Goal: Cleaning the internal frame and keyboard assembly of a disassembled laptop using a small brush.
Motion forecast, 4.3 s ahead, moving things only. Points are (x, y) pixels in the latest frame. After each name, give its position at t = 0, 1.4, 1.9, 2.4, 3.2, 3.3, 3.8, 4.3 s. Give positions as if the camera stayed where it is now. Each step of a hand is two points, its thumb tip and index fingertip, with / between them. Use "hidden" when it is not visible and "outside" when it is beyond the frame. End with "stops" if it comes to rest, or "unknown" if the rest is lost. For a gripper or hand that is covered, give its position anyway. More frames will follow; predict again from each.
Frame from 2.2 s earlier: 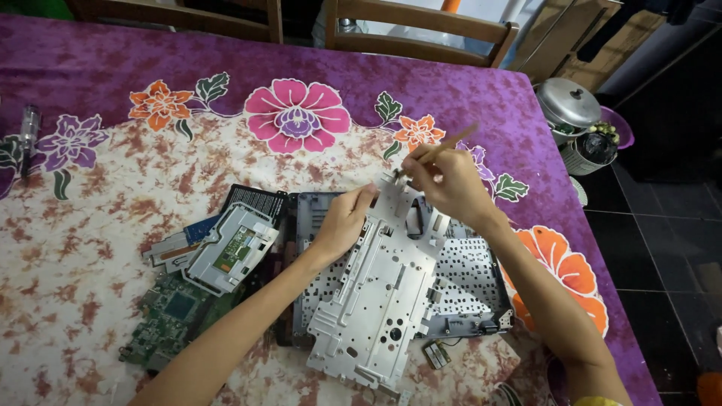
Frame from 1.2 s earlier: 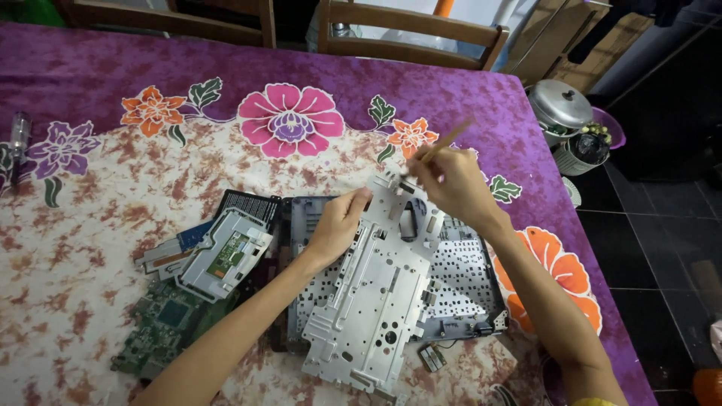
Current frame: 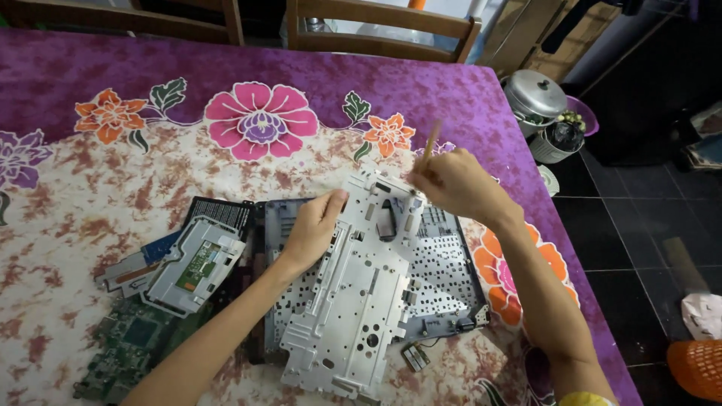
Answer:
small wooden-handled brush: (426, 157) (431, 198) (424, 205) (420, 184) (411, 190) (407, 203) (399, 211) (437, 193)
left hand: (342, 194)/(349, 220) (340, 195)/(348, 208) (339, 195)/(348, 201) (341, 195)/(349, 216) (340, 194)/(343, 223) (341, 196)/(342, 224) (341, 195)/(346, 219) (338, 193)/(347, 217)
right hand: (408, 184)/(417, 194) (412, 232)/(405, 232) (402, 231)/(400, 238) (396, 198)/(394, 196) (386, 201)/(381, 198) (384, 225)/(377, 222) (376, 234)/(369, 235) (414, 212)/(409, 212)

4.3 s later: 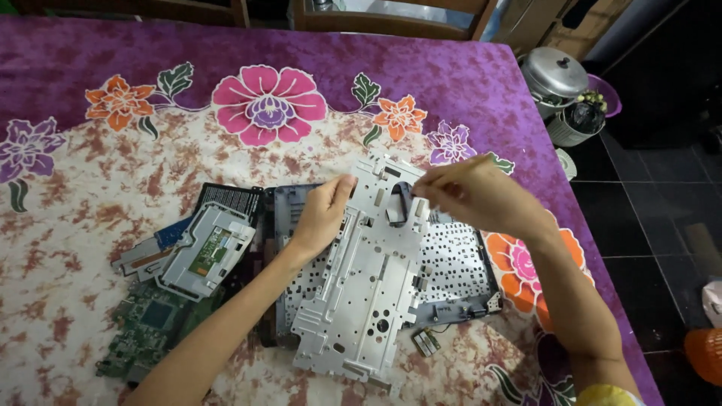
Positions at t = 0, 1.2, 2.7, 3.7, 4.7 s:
small wooden-handled brush: (449, 177) (445, 193) (436, 217) (416, 221) (411, 213)
left hand: (348, 178)/(357, 203) (347, 184)/(354, 185) (349, 181)/(357, 186) (348, 180)/(358, 185) (349, 179)/(361, 197)
right hand: (425, 197)/(420, 197) (434, 210)/(424, 212) (410, 231)/(399, 235) (388, 227)/(378, 230) (391, 224)/(380, 228)

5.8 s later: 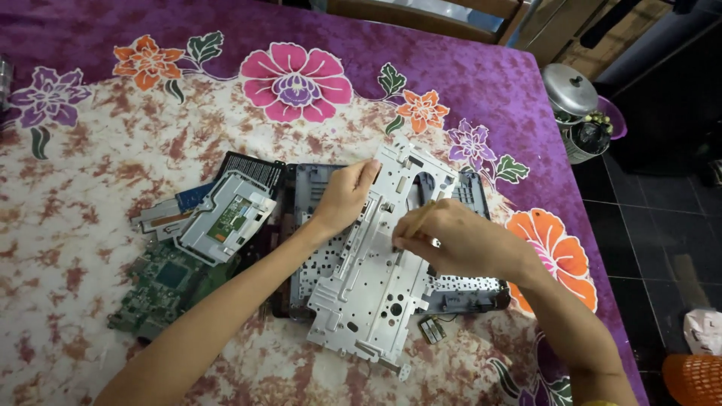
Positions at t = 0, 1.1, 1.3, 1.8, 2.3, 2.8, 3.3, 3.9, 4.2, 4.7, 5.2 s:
small wooden-handled brush: (414, 227) (406, 243) (405, 241) (427, 233) (431, 223) (396, 257) (395, 251) (388, 290) (392, 321) (385, 316) (377, 327)
right hand: (397, 242)/(395, 251) (388, 257)/(390, 268) (382, 253)/(386, 266) (405, 251)/(407, 265) (411, 241)/(409, 252) (367, 262)/(364, 272) (370, 258)/(371, 271) (381, 295)/(345, 298) (390, 311)/(371, 341) (357, 329)/(357, 339) (358, 341)/(353, 349)

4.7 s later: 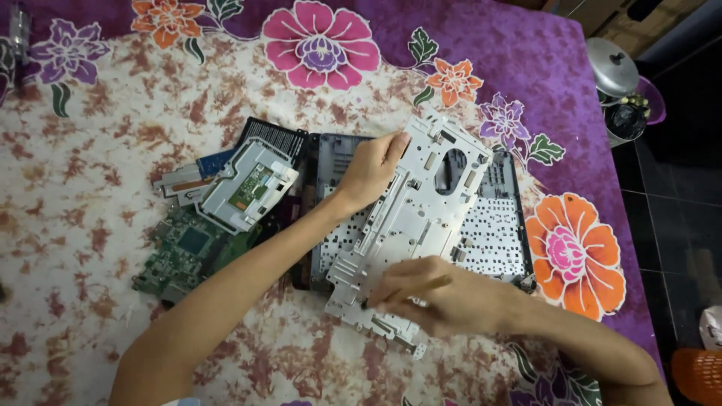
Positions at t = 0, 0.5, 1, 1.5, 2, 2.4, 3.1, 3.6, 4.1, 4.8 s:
small wooden-handled brush: (408, 292) (399, 303) (385, 312) (384, 296) (424, 277) (443, 278) (467, 284) (457, 315) (473, 296) (472, 315)
left hand: (408, 138)/(395, 166) (408, 138)/(395, 166) (408, 138)/(395, 166) (408, 138)/(396, 165) (408, 139)/(407, 145) (409, 138)/(396, 167) stops
right hand: (379, 304)/(378, 314) (379, 316)/(374, 323) (358, 320)/(357, 333) (358, 306)/(356, 315) (394, 296)/(394, 307) (411, 286)/(401, 293) (451, 265)/(426, 271) (421, 323)/(409, 325) (441, 284)/(425, 277) (439, 310)/(422, 310)

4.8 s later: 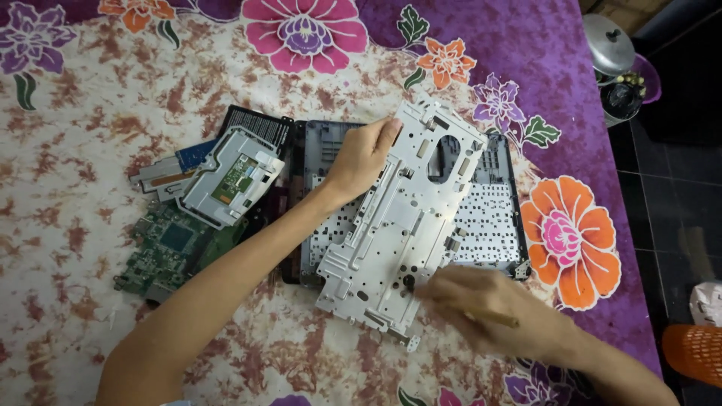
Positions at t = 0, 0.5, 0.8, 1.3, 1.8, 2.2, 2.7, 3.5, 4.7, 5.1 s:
small wooden-handled brush: (465, 308) (453, 332) (453, 331) (475, 282) (498, 246) (502, 252) (523, 231) (477, 228) (495, 201) (509, 197)
left hand: (400, 126)/(387, 155) (399, 124)/(384, 154) (399, 124)/(386, 155) (399, 124)/(384, 154) (398, 125)/(397, 146) (399, 125)/(399, 142) (399, 126)/(398, 142) (396, 124)/(396, 129) (399, 128)/(397, 141) (397, 128)/(397, 146)
right hand: (431, 304)/(414, 304) (427, 324)/(413, 341) (434, 326)/(415, 341) (457, 268)/(437, 279) (461, 246)/(454, 249) (455, 262)/(449, 263) (469, 232)/(464, 237) (434, 254)/(427, 265) (457, 200)/(450, 200) (473, 199)/(463, 201)

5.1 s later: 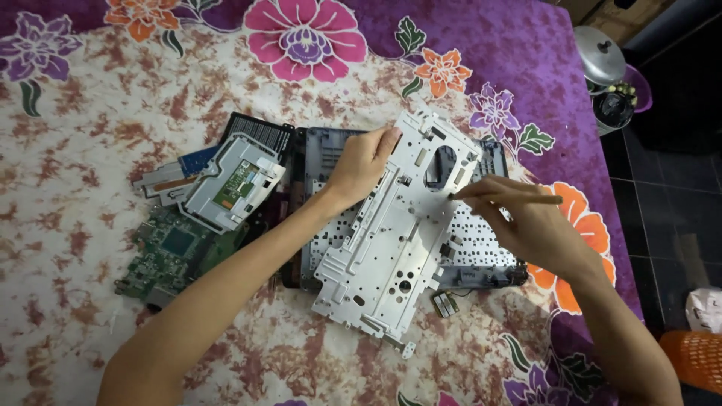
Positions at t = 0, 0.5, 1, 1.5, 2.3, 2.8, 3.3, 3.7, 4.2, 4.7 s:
small wooden-handled brush: (505, 198) (536, 174) (520, 176) (548, 151) (509, 160) (450, 207) (343, 336) (345, 308) (376, 236) (426, 209)
left hand: (397, 132)/(396, 150) (395, 132)/(394, 136) (393, 132)/(391, 132) (394, 133)/(393, 132) (395, 134)/(393, 134) (393, 133)/(395, 137) (397, 130)/(392, 153) (392, 130)/(390, 145) (391, 131)/(389, 147) (391, 130)/(392, 151)
right hand: (471, 201)/(461, 203) (494, 177)/(486, 178) (482, 189)/(474, 197) (507, 148)/(499, 151) (480, 178)/(474, 189) (421, 210)/(420, 214) (349, 305)/(382, 298) (352, 281)/(373, 275) (383, 225)/(389, 231) (414, 206)/(411, 216)

